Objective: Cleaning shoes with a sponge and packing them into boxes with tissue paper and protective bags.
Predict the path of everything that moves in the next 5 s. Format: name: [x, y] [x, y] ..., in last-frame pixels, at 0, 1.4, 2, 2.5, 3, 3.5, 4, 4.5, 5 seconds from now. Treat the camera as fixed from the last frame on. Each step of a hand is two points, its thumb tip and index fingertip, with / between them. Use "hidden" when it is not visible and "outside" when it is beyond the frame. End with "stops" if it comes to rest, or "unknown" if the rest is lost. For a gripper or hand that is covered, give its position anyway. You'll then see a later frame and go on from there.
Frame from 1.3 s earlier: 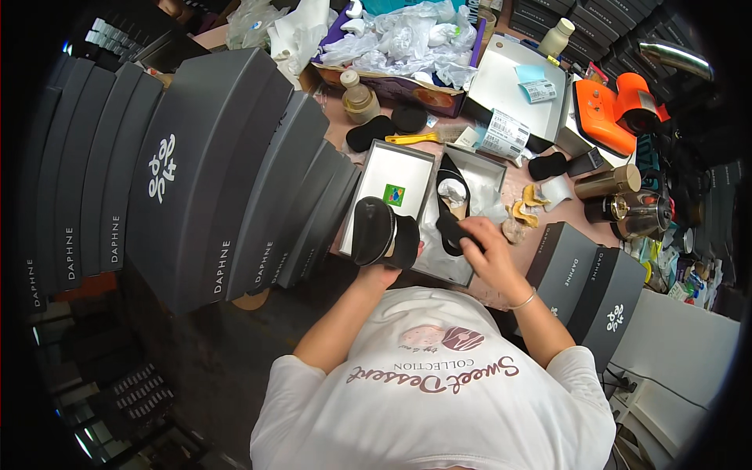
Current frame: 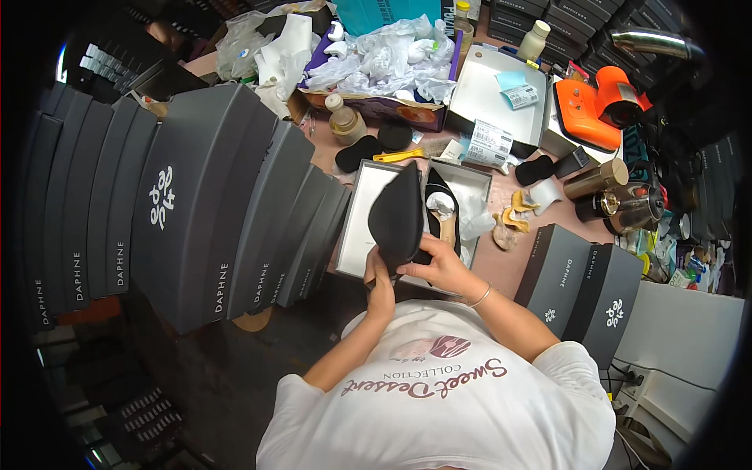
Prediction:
black high-heeled shoe: [397, 221] [356, 219] [398, 266] [366, 279] [375, 278] [376, 281] [396, 281] [389, 237] [407, 237]
black oblong sponge: [421, 255] [384, 138] [393, 195] [386, 322] [441, 221] [521, 240] [528, 225] [422, 272] [417, 283]
left hand: [380, 258]/[387, 245] [344, 220]/[383, 215] [363, 237]/[396, 231] [331, 245]/[366, 242] [338, 244]/[379, 239] [359, 258]/[398, 253] [391, 290]/[409, 275] [399, 241]/[405, 232] [398, 245]/[426, 241]
right hand: [402, 269]/[400, 246] [392, 154]/[390, 145] [392, 222]/[395, 217] [390, 326]/[377, 320] [446, 239]/[443, 227] [470, 247]/[471, 237] [518, 234]/[529, 220] [450, 291]/[439, 266] [432, 295]/[412, 281]

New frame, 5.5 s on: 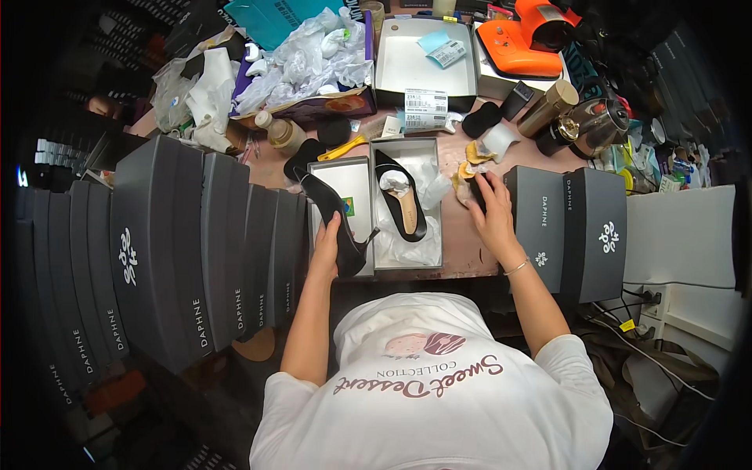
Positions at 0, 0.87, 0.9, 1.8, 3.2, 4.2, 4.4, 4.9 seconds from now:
black high-heeled shoe: [399, 195] [461, 211] [458, 214] [551, 213] [560, 227] [481, 281] [457, 309] [423, 327]
black oblong sponge: [479, 192] [491, 201] stops
white translucent shoe bag: [431, 192] [431, 192] [431, 192] [433, 185] [457, 235] [468, 198] [458, 231] [394, 297]
left hand: [337, 212]/[341, 211] [465, 216]/[438, 151] [462, 215]/[436, 152] [417, 207]/[419, 195] [382, 207]/[386, 190] [388, 166]/[399, 155] [400, 205]/[405, 193] [388, 259]/[398, 247]
right hand: [472, 200]/[477, 176] [479, 263]/[471, 235] [474, 265]/[465, 238] [529, 231]/[539, 206] [490, 270]/[498, 235] [529, 321]/[507, 278] [502, 345]/[481, 304] [470, 350]/[447, 326]

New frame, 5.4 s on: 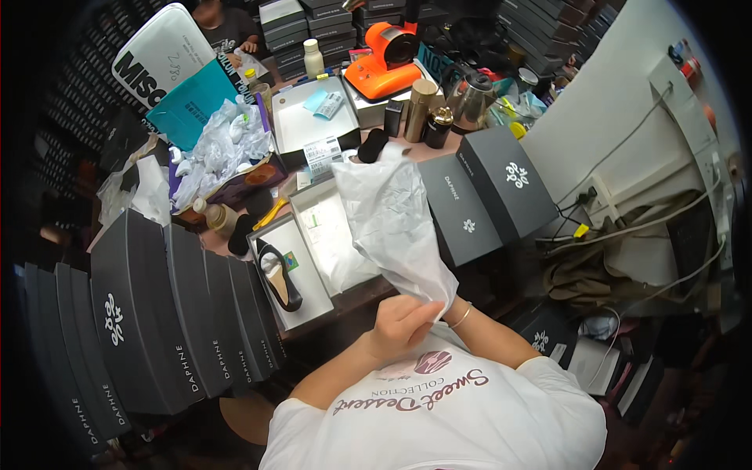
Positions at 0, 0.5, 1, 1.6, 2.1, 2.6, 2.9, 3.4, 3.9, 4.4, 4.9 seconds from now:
black high-heeled shoe: [277, 276] [277, 276] [277, 276] [277, 276] [282, 266] [403, 229] [399, 227] [388, 228] [384, 217] [373, 224] [295, 255]
black high-heeled shoe: [399, 235] [462, 201] [451, 197] stops
white translucent shoe bag: [394, 223] [463, 203] [451, 197] stops
white translucent shoe bag: [350, 261] [350, 261] [349, 257] [341, 302] [352, 306] [348, 201] [343, 221] [344, 221] [360, 204] [368, 220] [293, 251]
left hand: [432, 319]/[444, 307] [372, 272]/[358, 252] [352, 264]/[348, 255] [339, 303]/[327, 285] [347, 317]/[346, 315] [319, 214]/[312, 201] [327, 238]/[325, 219] [335, 232]/[331, 222] [385, 243]/[388, 219] [432, 287]/[435, 259] [308, 269]/[292, 266]
right hand: [432, 249]/[411, 236] [453, 223]/[458, 200] [455, 280]/[453, 273] [339, 278]/[328, 268] [301, 284]/[295, 268] [478, 220]/[437, 225] [439, 220]/[412, 231] [439, 206]/[410, 216] [413, 212]/[388, 211] [381, 240]/[366, 224] [370, 289]/[353, 260]

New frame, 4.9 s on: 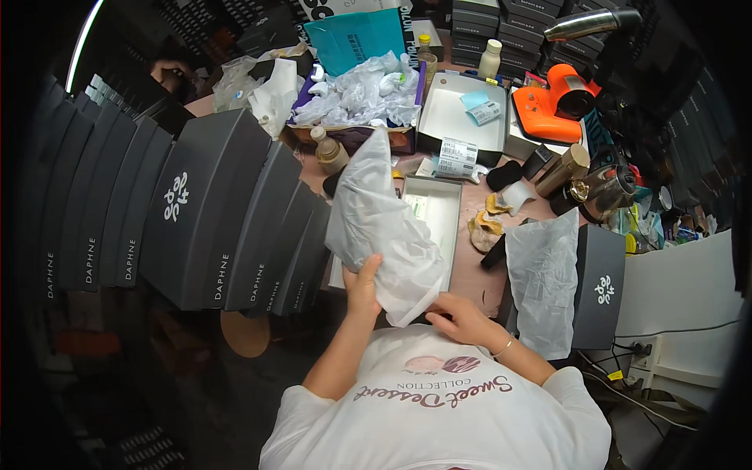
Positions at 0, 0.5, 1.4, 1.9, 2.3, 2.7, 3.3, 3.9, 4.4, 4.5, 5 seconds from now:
black high-heeled shoe: [382, 235] [478, 300] [412, 244] [414, 247] [415, 249] [429, 210] [368, 254] [370, 246] [384, 248] stops
white translucent shoe bag: [382, 233] [479, 296] [412, 243] [400, 272] [415, 249] [435, 203] [372, 259] [374, 249] [391, 250] stops
white paper divider strip: hidden [412, 234] [363, 212] [405, 230] [473, 219] [487, 199] [483, 226] stops
left hand: [385, 256]/[372, 241] [447, 308]/[455, 260] [364, 246]/[360, 236] [385, 263]/[389, 250] [416, 265]/[430, 258] [380, 228]/[395, 213] [371, 280]/[358, 263] [388, 273]/[391, 261] [359, 269]/[352, 269] [368, 270]/[374, 271] [340, 259]/[352, 252]
right hand: [426, 307]/[428, 272] [490, 298]/[475, 291] [417, 258]/[431, 232] [416, 268]/[428, 237] [496, 242]/[507, 218] [466, 231]/[463, 215] [392, 256]/[390, 253] [374, 284]/[366, 278] [387, 272]/[381, 261] [383, 277]/[381, 266] [419, 272]/[415, 265]

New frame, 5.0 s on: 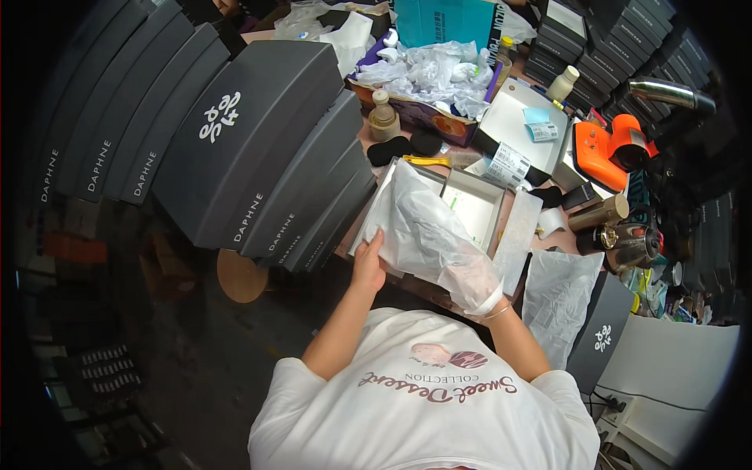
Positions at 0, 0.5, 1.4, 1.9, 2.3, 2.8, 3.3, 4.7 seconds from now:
black high-heeled shoe: [417, 229] [467, 222] [435, 224] [541, 243] [474, 241] [469, 228] [457, 231] [489, 230]
white translucent shoe bag: [425, 237] [458, 229] [426, 231] [525, 246] [463, 241] [462, 229] [452, 234] [494, 230]
white paper divider strip: [517, 239] [517, 239] [517, 239] [517, 239] [517, 239] [517, 239] [517, 239] [449, 244]
left hand: [371, 228]/[382, 224] [414, 259]/[424, 255] [391, 247]/[398, 244] [458, 270]/[467, 250] [423, 240]/[429, 224] [457, 268]/[457, 263] [443, 263]/[449, 247] [449, 248]/[446, 240]
right hand: [448, 266]/[445, 257] [440, 277]/[444, 256] [405, 287]/[398, 264] [505, 248]/[493, 238] [445, 254]/[448, 242] [443, 295]/[450, 276] [455, 289]/[460, 285] [439, 300]/[441, 301]

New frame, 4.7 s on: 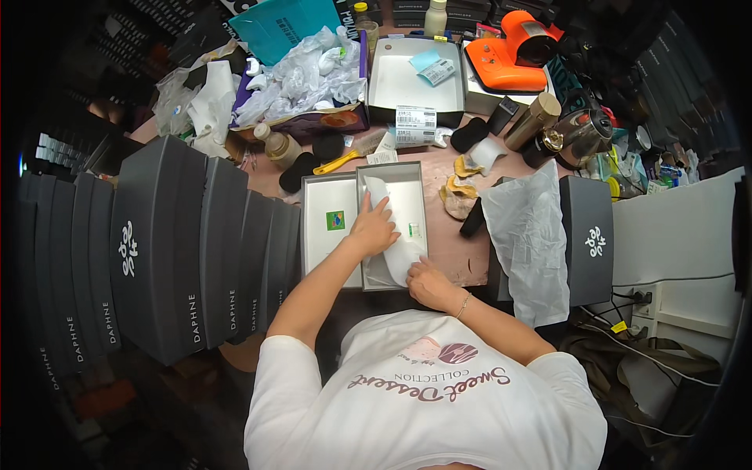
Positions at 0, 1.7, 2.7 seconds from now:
black high-heeled shoe: [529, 240] [406, 206] hidden
white translucent shoe bag: [529, 240] [406, 206] hidden
white paper divider strip: [392, 233] [387, 209] hidden
gray shoebox lid: [331, 230] [331, 230] [396, 217]
left hand: [397, 235]/[391, 228] [395, 228]/[396, 218] [351, 267]/[359, 262]
right hand: [413, 288]/[416, 286] [404, 250]/[422, 216] [429, 239]/[435, 217]

